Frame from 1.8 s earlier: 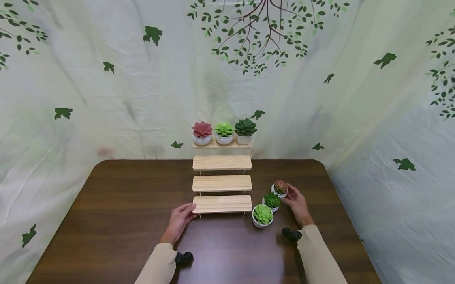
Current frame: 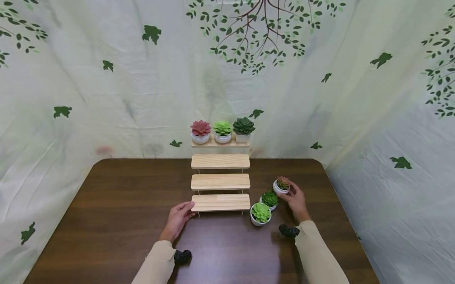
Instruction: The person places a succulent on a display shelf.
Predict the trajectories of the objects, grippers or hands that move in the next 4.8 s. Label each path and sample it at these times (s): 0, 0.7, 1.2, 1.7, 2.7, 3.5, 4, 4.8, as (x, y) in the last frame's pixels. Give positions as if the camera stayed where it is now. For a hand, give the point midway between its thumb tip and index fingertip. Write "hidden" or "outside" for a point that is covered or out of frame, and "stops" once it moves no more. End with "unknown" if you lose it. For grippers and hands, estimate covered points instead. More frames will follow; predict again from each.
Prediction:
red-green succulent in white pot: (282, 185) (282, 172) (266, 164) (244, 160) (210, 156) (200, 157) stops
right hand: (276, 187) (276, 173) (259, 166) (238, 162) (204, 157) (194, 158) (206, 163) (250, 170)

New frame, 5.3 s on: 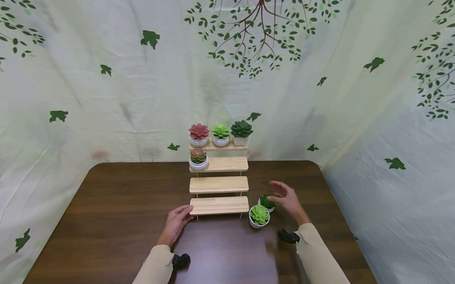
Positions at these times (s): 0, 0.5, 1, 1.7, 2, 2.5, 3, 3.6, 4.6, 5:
dark green succulent in round white pot: (267, 203) (267, 203) (266, 201) (270, 200) (272, 199) (273, 188) (261, 172) (244, 161) (221, 158) (219, 158)
right hand: (262, 189) (264, 202) (261, 203) (263, 201) (265, 201) (267, 189) (255, 172) (236, 163) (215, 159) (213, 159)

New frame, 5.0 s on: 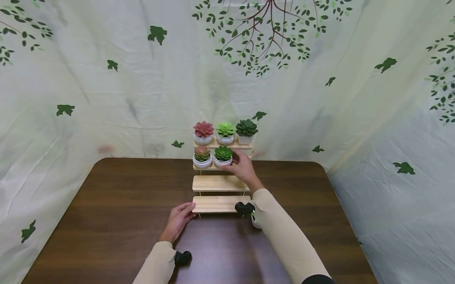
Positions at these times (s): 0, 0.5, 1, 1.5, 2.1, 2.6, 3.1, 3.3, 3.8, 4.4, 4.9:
light green succulent in smooth white pot: (256, 219) (256, 219) (256, 219) (256, 219) (263, 217) (264, 216) (268, 208) (267, 201) (268, 184) (262, 160) (247, 156)
right hand: (217, 157) (229, 163) (249, 180) (255, 200) (253, 214) (253, 214) (258, 206) (259, 199) (261, 181) (256, 157) (242, 153)

